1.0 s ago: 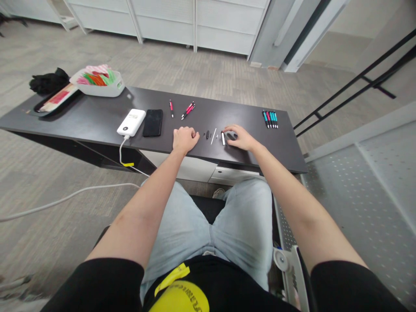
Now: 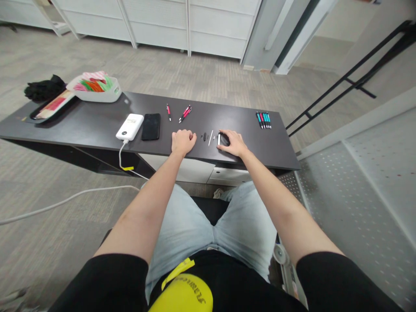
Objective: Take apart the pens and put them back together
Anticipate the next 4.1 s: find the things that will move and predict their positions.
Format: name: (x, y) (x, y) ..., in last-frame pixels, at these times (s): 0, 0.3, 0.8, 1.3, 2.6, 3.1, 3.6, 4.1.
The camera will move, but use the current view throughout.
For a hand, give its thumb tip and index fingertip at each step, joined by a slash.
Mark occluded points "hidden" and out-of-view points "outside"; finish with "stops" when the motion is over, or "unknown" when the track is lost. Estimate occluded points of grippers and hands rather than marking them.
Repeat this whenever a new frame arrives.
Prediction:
white pen barrel: (219, 139) (219, 139) (219, 139) (219, 139) (230, 131) (230, 141) (227, 144) (227, 146)
left hand: (193, 134)/(192, 142) (192, 133)/(191, 141) (190, 132)/(189, 140) (190, 132)/(188, 141) (212, 138)/(212, 138) (214, 136)/(216, 137) (216, 141)/(220, 138) (222, 144)/(221, 144)
right hand: (218, 146)/(219, 131) (218, 147)/(219, 131) (216, 146)/(216, 132) (215, 145)/(215, 133) (224, 131)/(221, 134) (227, 142)/(223, 140) (225, 145)/(220, 141) (223, 148)/(219, 145)

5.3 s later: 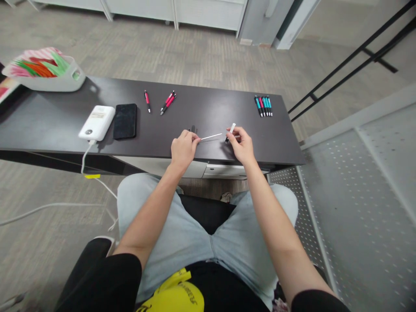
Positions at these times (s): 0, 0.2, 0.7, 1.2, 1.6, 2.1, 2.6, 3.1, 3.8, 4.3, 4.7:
white pen barrel: (231, 132) (228, 130) (227, 135) (224, 137) (224, 140) (224, 140) (224, 140) (224, 141) (224, 137) stops
thin white ink refill: (210, 137) (208, 131) (203, 133) (208, 134) (211, 136) (211, 135) (214, 135) (214, 136) (217, 126) stops
left hand: (195, 139)/(197, 142) (194, 137)/(194, 139) (190, 132)/(192, 134) (197, 135)/(200, 135) (204, 135)/(205, 131) (203, 134)/(204, 131) (211, 134)/(206, 133) (210, 133)/(207, 134) (198, 136)/(197, 125) (198, 135)/(199, 132) (202, 128)/(201, 127)
right hand: (225, 132)/(225, 132) (223, 133)/(223, 133) (221, 137)/(218, 133) (219, 139)/(215, 136) (217, 140)/(213, 138) (216, 140)/(213, 139) (215, 140)/(213, 139) (215, 141)/(212, 139) (217, 139)/(216, 137) stops

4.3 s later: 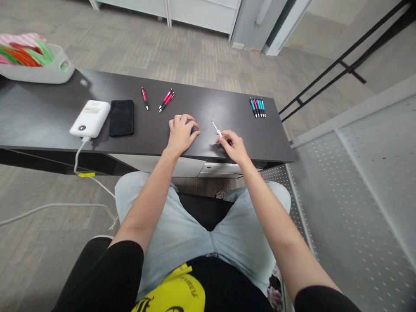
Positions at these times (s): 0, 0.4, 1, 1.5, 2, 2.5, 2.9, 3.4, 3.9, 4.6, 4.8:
black pen grip: (192, 130) (192, 130) (192, 130) (192, 130) (192, 130) (191, 117) (192, 119) (197, 122) (205, 129) (211, 134) (212, 136)
left hand: (197, 133)/(198, 131) (201, 126)/(200, 126) (207, 122)/(199, 123) (208, 130)/(205, 125) (194, 136)/(192, 123) (195, 127)/(192, 114) (192, 113)/(186, 114) (195, 117)/(190, 116) (207, 127)/(199, 124) (211, 135)/(206, 133) (212, 136)/(206, 134)

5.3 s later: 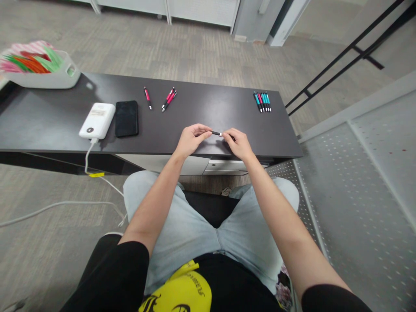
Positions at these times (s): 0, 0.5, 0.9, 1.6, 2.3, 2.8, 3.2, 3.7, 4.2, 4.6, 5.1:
small pen tip cone: hidden hidden hidden hidden (192, 127) (192, 127) (192, 127) (196, 126) (200, 126) (204, 125) (207, 130)
left hand: (216, 134)/(210, 132) (215, 135)/(211, 132) (213, 135)/(211, 132) (214, 137)/(213, 132) (213, 136)/(213, 134) (214, 137)/(213, 136) (214, 136)/(213, 136) (209, 138)/(205, 120) (194, 129)/(196, 128) (207, 127)/(202, 125) (209, 132)/(207, 129)

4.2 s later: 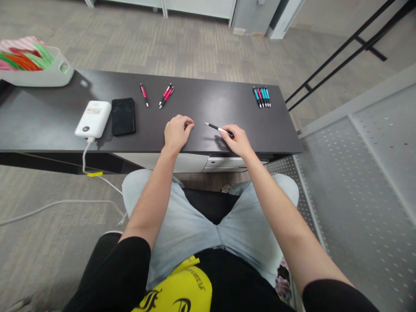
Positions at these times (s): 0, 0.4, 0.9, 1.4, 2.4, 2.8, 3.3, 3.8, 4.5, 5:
small pen tip cone: (199, 123) (203, 122) (206, 127) (207, 128) (207, 130) (209, 129) (208, 131) (207, 131) hidden hidden
left hand: (193, 126)/(194, 125) (205, 124)/(201, 122) (208, 129)/(206, 126) (207, 131)/(206, 125) (208, 129)/(206, 133) (209, 128)/(206, 133) (209, 131)/(207, 134) (208, 128)/(205, 136) (211, 134)/(209, 136) (209, 133)/(208, 134)
right hand: (217, 132)/(217, 134) (216, 133)/(217, 134) (217, 132)/(218, 134) (219, 130)/(219, 138) (218, 133)/(218, 137) (218, 133)/(219, 137) (218, 133)/(219, 138) (218, 133)/(218, 138) (227, 124)/(235, 122) (233, 120)/(241, 121)

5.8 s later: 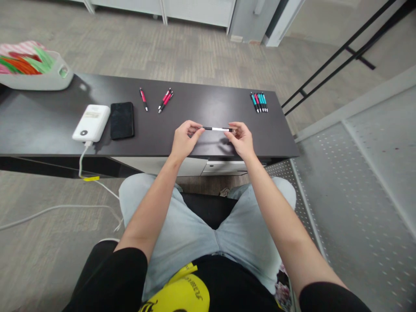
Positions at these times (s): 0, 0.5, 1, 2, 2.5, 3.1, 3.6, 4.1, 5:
white pen barrel: (218, 129) (222, 125) (227, 99) (250, 96) stops
black pen grip: (208, 128) (214, 132) (225, 117) hidden hidden (253, 107) stops
small pen tip cone: hidden hidden (224, 122) hidden hidden (255, 111) stops
pink and black pen: (144, 99) (144, 99) (144, 99) (144, 99) (144, 99) (143, 95) (145, 91) (218, 92) (220, 99)
left hand: (201, 130)/(200, 129) (210, 136)/(208, 137) (210, 136)/(206, 129) (208, 138)/(207, 138) (201, 128)/(200, 128) (146, 100)/(143, 99) (147, 99)/(145, 99) (220, 97)/(213, 98) (223, 101)/(218, 103)
right hand: (221, 132)/(229, 126) (216, 127)/(218, 133) (221, 106)/(226, 113) (253, 105)/(252, 103) (238, 104)/(236, 104) (226, 104)/(226, 107) (225, 103)/(226, 105) (229, 80)/(229, 79) (223, 82)/(223, 87)

